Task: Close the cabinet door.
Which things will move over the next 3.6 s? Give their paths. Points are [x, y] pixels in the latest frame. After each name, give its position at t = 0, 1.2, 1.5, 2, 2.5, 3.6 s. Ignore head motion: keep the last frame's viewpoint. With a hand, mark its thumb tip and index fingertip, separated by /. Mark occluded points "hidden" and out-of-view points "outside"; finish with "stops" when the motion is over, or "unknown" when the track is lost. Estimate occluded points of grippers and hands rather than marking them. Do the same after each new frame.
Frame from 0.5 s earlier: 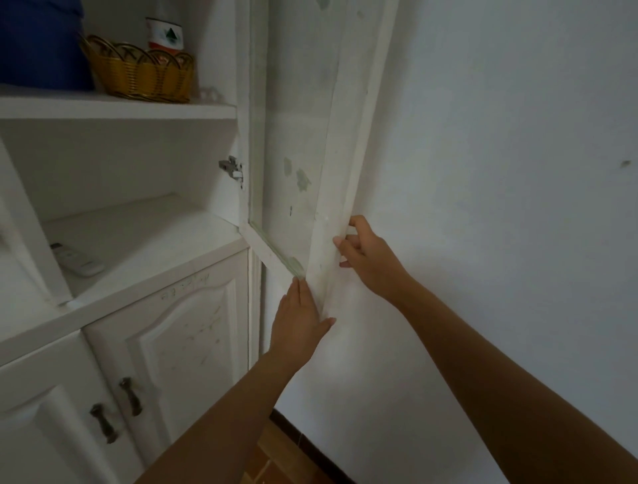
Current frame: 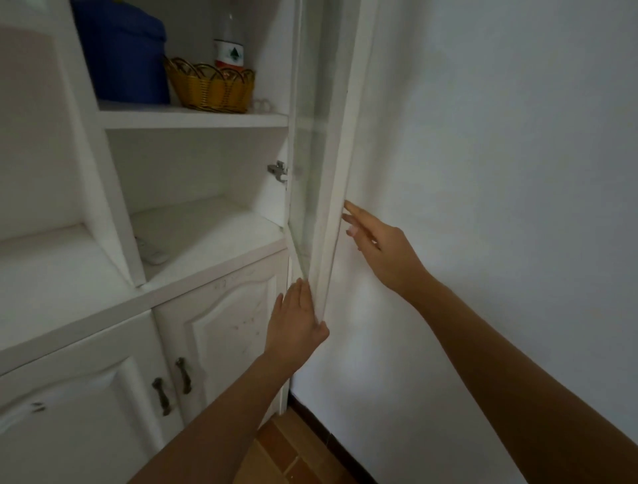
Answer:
white-framed glass cabinet door: [323, 140] [226, 108] [224, 105] [223, 110] [219, 110] [200, 105]
left hand: [324, 319]/[304, 279] [170, 297]/[156, 230] [159, 290]/[141, 223] [158, 287]/[140, 220] [153, 281]/[136, 220] [141, 270]/[136, 220]
right hand: [351, 225]/[342, 198] [223, 212]/[205, 169] [216, 212]/[200, 174] [204, 221]/[198, 175] [195, 219]/[195, 173] [240, 233]/[233, 192]

